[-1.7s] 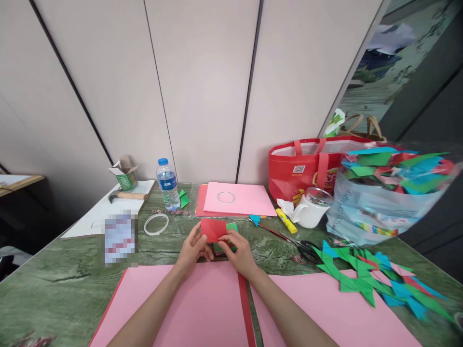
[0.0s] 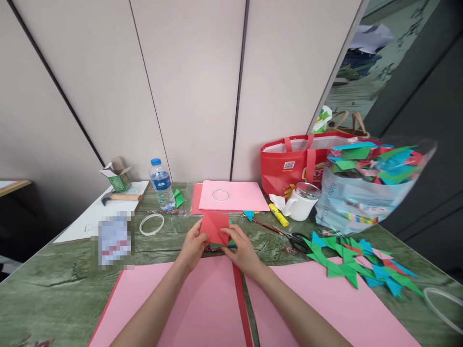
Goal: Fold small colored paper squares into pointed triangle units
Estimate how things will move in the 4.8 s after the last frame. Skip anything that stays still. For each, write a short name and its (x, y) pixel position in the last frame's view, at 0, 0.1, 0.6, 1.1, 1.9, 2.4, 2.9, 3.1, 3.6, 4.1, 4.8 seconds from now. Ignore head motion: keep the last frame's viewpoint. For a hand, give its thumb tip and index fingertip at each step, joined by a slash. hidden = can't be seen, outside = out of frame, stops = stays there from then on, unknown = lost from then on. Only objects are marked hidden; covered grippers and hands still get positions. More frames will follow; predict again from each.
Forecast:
red paper square: (215, 228) (218, 231) (220, 238) (224, 238) (224, 241) stops
left hand: (214, 234)/(213, 215) (216, 235)/(218, 219) (215, 237)/(216, 225) (223, 240)/(221, 232) (221, 239)/(224, 235) (222, 240)/(224, 236) (222, 240)/(224, 236) stops
right hand: (225, 246)/(219, 230) (228, 248)/(223, 234) (229, 253)/(223, 241) (232, 242)/(236, 229) (232, 242)/(227, 234) (232, 241)/(232, 233) (232, 240)/(233, 234) (232, 240)/(233, 236) (232, 241)/(232, 235) (232, 242)/(228, 238) (233, 242)/(229, 238)

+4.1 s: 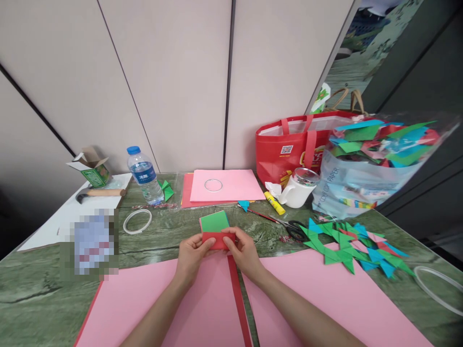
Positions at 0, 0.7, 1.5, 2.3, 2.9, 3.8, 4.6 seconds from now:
right hand: (226, 238)/(222, 234) (226, 238)/(222, 234) (226, 238)/(222, 233) (220, 247)/(222, 233) (219, 246)/(224, 232) (220, 245)/(224, 241) (222, 241)/(229, 244)

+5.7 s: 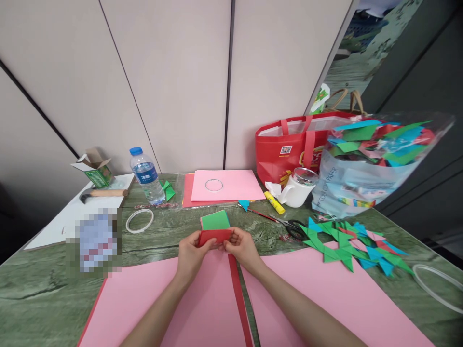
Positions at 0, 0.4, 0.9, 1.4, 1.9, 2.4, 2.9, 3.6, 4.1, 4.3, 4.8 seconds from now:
left hand: (216, 239)/(214, 238) (216, 239)/(214, 234) (218, 240)/(217, 231) (217, 239)/(217, 234) (218, 240)/(219, 237) (219, 240)/(220, 237) (220, 242)/(219, 237) (213, 239)/(219, 232) (214, 238)/(216, 236) (212, 235)/(211, 230) (217, 238)/(203, 214)
right hand: (223, 244)/(223, 237) (231, 228)/(230, 226) (227, 232)/(229, 229) (227, 232)/(229, 230) (228, 231)/(231, 228) (223, 243)/(224, 234) (222, 241)/(224, 236) (228, 236)/(226, 228) unknown

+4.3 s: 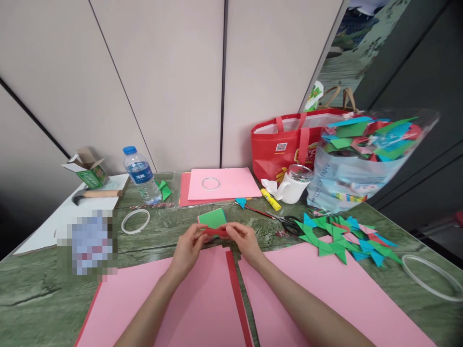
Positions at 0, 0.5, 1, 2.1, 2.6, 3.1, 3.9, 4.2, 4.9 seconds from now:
red paper square: (215, 231) (215, 234) (215, 236) (219, 244) (219, 244) (219, 246) (220, 249) stops
left hand: (209, 234)/(208, 229) (214, 237)/(200, 213) (209, 234)/(208, 217) (216, 239)/(219, 233) (217, 239)/(220, 235) (217, 239)/(220, 235) (218, 240)/(220, 240) (218, 240)/(217, 247) (218, 241)/(216, 249)
right hand: (227, 228)/(221, 229) (218, 245)/(216, 228) (225, 230)/(222, 229) (220, 241)/(221, 232) (222, 235)/(221, 234) (222, 234)/(222, 237) stops

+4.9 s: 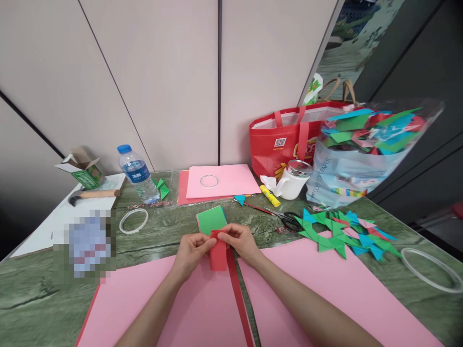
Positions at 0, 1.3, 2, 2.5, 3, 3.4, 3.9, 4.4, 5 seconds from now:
red paper square: (218, 251) (220, 264) (221, 258) (221, 252) (218, 248) stops
left hand: (217, 240)/(215, 248) (224, 252)/(206, 263) (222, 248)/(217, 263) (223, 249)/(228, 260) (218, 246)/(227, 253) (218, 248)/(226, 255) (218, 249)/(226, 255) (221, 253)/(226, 256) (220, 243)/(228, 251)
right hand: (219, 236)/(221, 237) (218, 243)/(225, 247) (217, 242)/(222, 246) (217, 238)/(222, 242) (217, 239)/(219, 239) stops

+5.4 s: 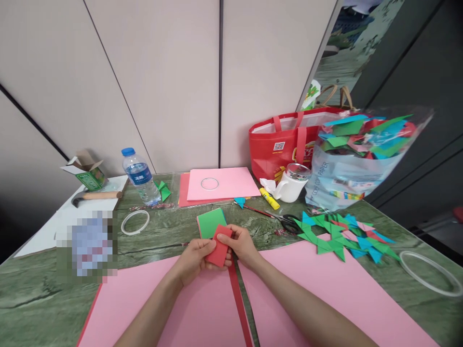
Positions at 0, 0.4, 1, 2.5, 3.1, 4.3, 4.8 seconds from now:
red paper square: (219, 246) (220, 248) (223, 242) (215, 235) (212, 233) (216, 226) (216, 226)
left hand: (218, 240)/(228, 250) (217, 244)/(219, 252) (219, 242)/(225, 238) (219, 244)/(221, 227) (209, 234)/(211, 219) (215, 239)/(209, 224) (214, 237)/(214, 229)
right hand: (219, 235)/(222, 237) (218, 239)/(221, 240) (221, 235)/(224, 234) (219, 240)/(219, 218) (221, 235)/(219, 228) (218, 244)/(222, 224) (219, 241)/(230, 215)

